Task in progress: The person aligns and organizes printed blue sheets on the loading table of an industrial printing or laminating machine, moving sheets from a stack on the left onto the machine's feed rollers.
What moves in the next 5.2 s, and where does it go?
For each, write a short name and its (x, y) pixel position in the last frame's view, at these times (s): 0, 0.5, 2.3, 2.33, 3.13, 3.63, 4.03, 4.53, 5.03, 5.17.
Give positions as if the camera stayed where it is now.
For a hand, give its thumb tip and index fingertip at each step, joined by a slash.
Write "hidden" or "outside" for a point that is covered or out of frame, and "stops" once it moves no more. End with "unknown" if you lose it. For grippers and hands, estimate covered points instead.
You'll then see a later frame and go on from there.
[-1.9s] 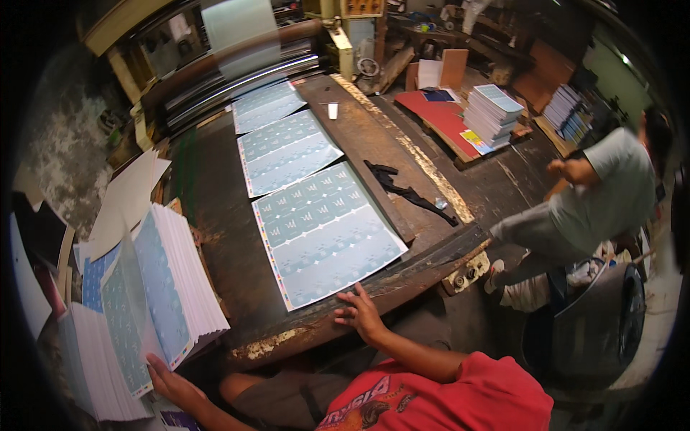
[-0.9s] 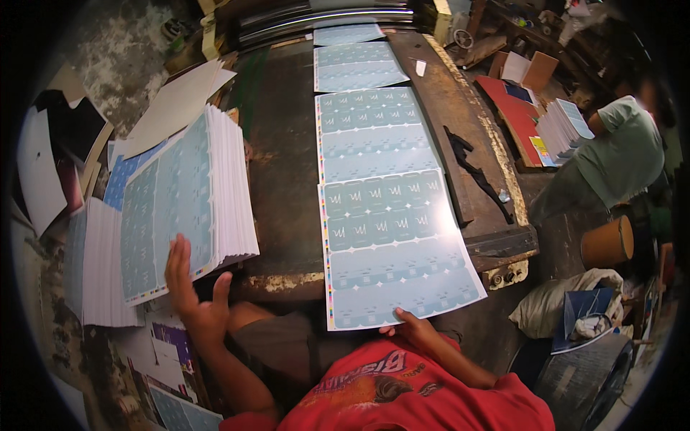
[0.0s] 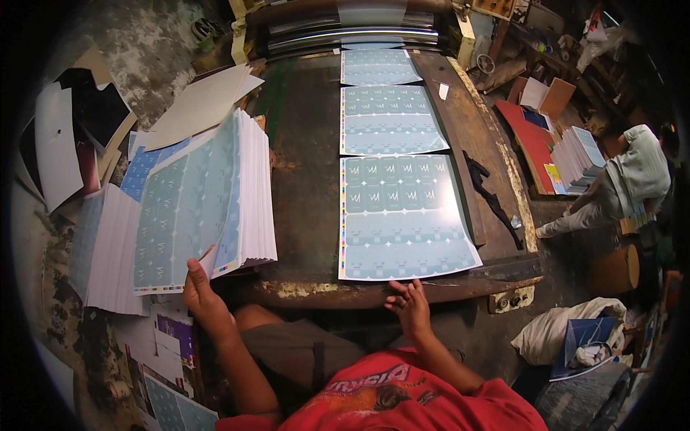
blue printed sheet: (401, 215) (397, 71) stops
blue printed sheet: (189, 210) (330, 229) (403, 208) (403, 206) (413, 141) stops
blue printed sheet: hidden (184, 215) (183, 210) (180, 210) (401, 255) (411, 259) (414, 238) (389, 90) stops
blue printed sheet: hidden hidden hidden hidden (192, 206) (192, 205) (209, 192) (219, 189) (378, 250) (391, 255)
left hand: (191, 262)/(212, 252) (326, 350)/(326, 334) (198, 262)/(209, 255) (202, 264)/(212, 257) (245, 270)/(228, 247) (221, 264)/(222, 254) (215, 256)/(215, 255) (197, 280)/(205, 272) (327, 329)/(319, 311) (277, 293)/(256, 276)
right hand: (414, 285)/(407, 276) (414, 284)/(394, 268) (414, 270)/(402, 269) (413, 270)/(403, 267) (407, 310)/(398, 311) (408, 318)/(394, 322) (403, 285)/(385, 290) (409, 287)/(405, 275) (402, 296)/(395, 290) (406, 306)/(399, 304)

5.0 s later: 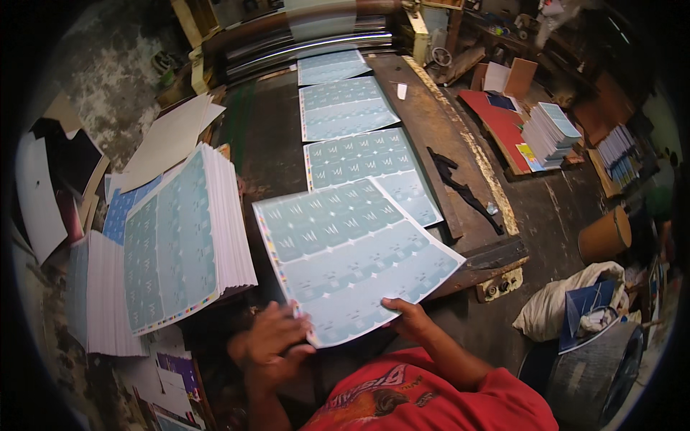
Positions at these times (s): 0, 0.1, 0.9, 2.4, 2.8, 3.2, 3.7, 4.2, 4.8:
blue printed sheet: (350, 259) (368, 261) (380, 260) (296, 89) stops
blue printed sheet: (170, 242) (170, 242) (168, 247) (391, 259) (388, 271) (377, 256) (368, 227) (312, 118) (312, 118)
blue printed sheet: hidden hidden hidden (179, 239) (173, 248) (171, 251) (163, 251) (318, 248) (388, 275)
left hand: (310, 343)/(300, 326) (256, 314)/(234, 300) (210, 291)/(206, 280) (224, 307)/(209, 287) (215, 300)/(212, 290) (208, 298)/(210, 289) (190, 305)/(198, 293) (337, 361)/(333, 350) (221, 301)/(216, 289)
right hand: (386, 300)/(379, 295) (393, 309)/(387, 308) (402, 308)/(391, 314) (391, 312)/(383, 318) (404, 328)/(392, 332) (408, 302)/(391, 307) (404, 285)/(397, 278) (397, 295)/(379, 291) (403, 332)/(392, 337)

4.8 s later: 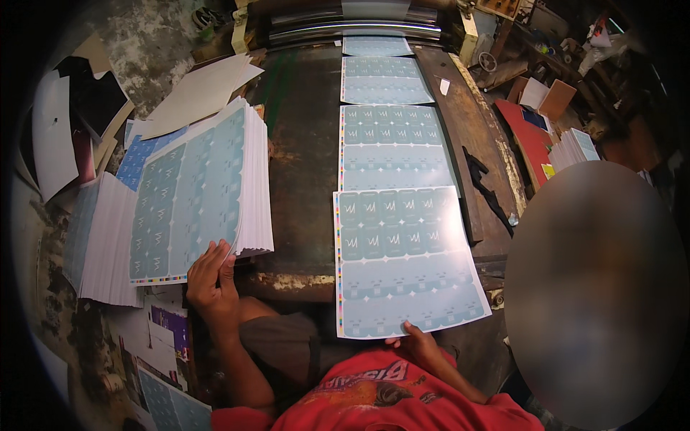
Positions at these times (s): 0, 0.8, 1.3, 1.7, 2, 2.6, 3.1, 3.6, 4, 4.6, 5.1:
blue printed sheet: (404, 262) (402, 222) (398, 61) stops
blue printed sheet: (187, 199) (175, 200) (335, 223) (398, 251) (411, 255) (405, 201) (402, 181) (389, 56) stops
blue printed sheet: hidden hidden (177, 204) (188, 198) (291, 184) (400, 285) (415, 275) (408, 243) (410, 255) (406, 262) (404, 227)
left hand: (230, 259)/(226, 246) (173, 268)/(183, 251) (336, 345)/(330, 334) (231, 271)/(231, 259) (291, 308)/(288, 299) (332, 345)/(338, 339) (335, 334)/(339, 326) (331, 288)/(337, 280) (318, 301)/(319, 294) (221, 255)/(218, 241) (203, 257)/(205, 249)
right hand: (405, 324)/(393, 327) (410, 285)/(397, 286) (426, 285)/(403, 270) (410, 302)/(400, 302) (411, 303)/(401, 305) (406, 312)/(395, 312) (404, 288)/(393, 286) (394, 304)/(382, 298) (390, 303)/(379, 307) (400, 321)/(388, 324) (404, 277)/(387, 282)

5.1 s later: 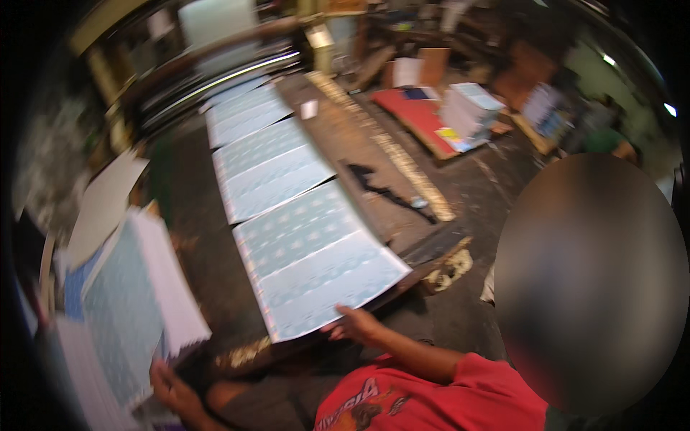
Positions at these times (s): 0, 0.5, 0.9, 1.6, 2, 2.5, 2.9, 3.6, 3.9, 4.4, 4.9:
blue printed sheet: (313, 262) (255, 131) stops
blue printed sheet: (122, 312) (154, 275) (289, 290) (328, 297) (323, 274) (306, 243) (250, 136) stops
blue printed sheet: hidden hidden (127, 313) (124, 323) (121, 322) (116, 325) (216, 291) (333, 295) (338, 291) (325, 264) (284, 186)
blue printed sheet: hidden hidden hidden hidden hidden hidden (111, 345) (127, 316) (133, 300) (135, 296) (271, 308)
left hand: (159, 366)/(157, 358) (168, 382)/(174, 367) (265, 388)/(250, 368) (180, 358)/(168, 350) (179, 358)/(169, 349) (139, 370)/(147, 359) (266, 396)/(259, 386) (176, 359)/(168, 349) (166, 364)/(164, 359) (151, 383)/(152, 374) (302, 415)/(298, 406)
right hand: (338, 304)/(326, 316) (332, 301)/(323, 293) (334, 322)/(325, 318) (365, 342)/(359, 350) (353, 314)/(344, 323) (342, 290)/(334, 291) (341, 309)/(314, 304) (363, 345)/(358, 353) (353, 336)/(344, 344) (347, 317)/(340, 313) (352, 332)/(331, 326)

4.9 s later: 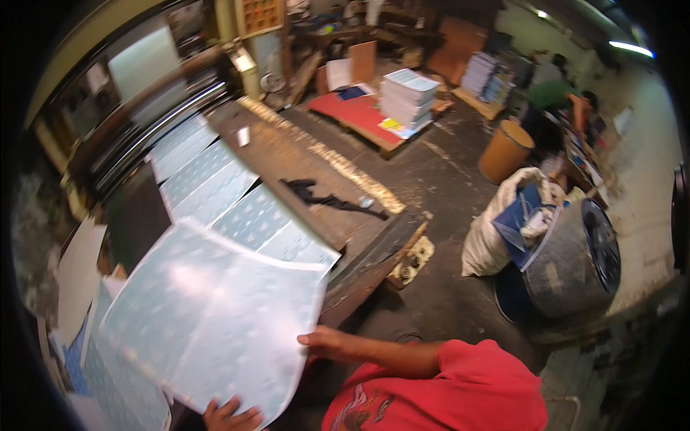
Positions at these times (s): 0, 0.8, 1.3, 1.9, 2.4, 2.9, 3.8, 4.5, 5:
blue printed sheet: (216, 323) (280, 315) (251, 275) (253, 246) (200, 250) stops
blue printed sheet: (116, 383) (126, 326) (222, 368) (301, 329) (311, 322) (261, 358) (258, 410) (285, 359) (308, 364)
blue printed sheet: hidden hidden hidden hidden (333, 362) (254, 286) (255, 284) (205, 224) (205, 224)
left hand: (257, 430)/(253, 421) (188, 403)/(190, 396) (258, 417)/(263, 416) (238, 406)/(241, 402) (239, 399)/(248, 390) (287, 427)/(286, 419) (295, 425)/(293, 420) outside outside
right hand: (299, 336)/(281, 334) (337, 348)/(334, 357) (331, 350)/(327, 356) (319, 359)/(314, 360) (338, 375)/(321, 365) (329, 372)/(319, 365) (325, 364)/(316, 358) (334, 347)/(332, 352) (362, 365)/(359, 370)

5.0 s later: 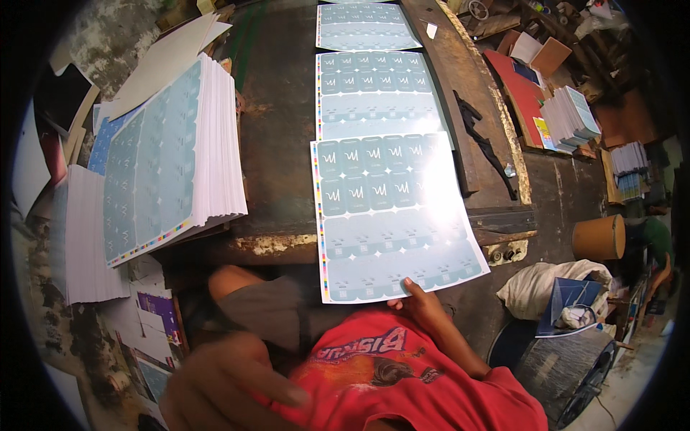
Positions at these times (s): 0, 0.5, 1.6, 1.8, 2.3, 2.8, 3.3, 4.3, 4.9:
blue printed sheet: (390, 215) (407, 204) (496, 88) stops
blue printed sheet: (151, 167) (151, 167) (199, 144) (314, 151) (394, 218) (396, 200) (395, 154) (402, 39) (402, 39)
blue printed sheet: hidden hidden hidden (123, 168) (123, 168) (127, 167) (123, 165) (381, 198) (402, 202)
left hand: outside (190, 233)/(171, 208) (175, 248)/(193, 246) (264, 294)/(266, 285) (179, 233)/(178, 221) (171, 231)/(171, 218) (173, 221)/(174, 210) (233, 254)/(210, 219) (188, 233)/(177, 217)
right hand: (406, 279)/(394, 283) (409, 268)/(394, 273) (407, 230)/(392, 215) (387, 236)/(370, 215) (392, 275)/(381, 282) (399, 261)/(387, 266) (406, 209)/(390, 216) (391, 257)/(383, 261) (406, 262)/(387, 270)

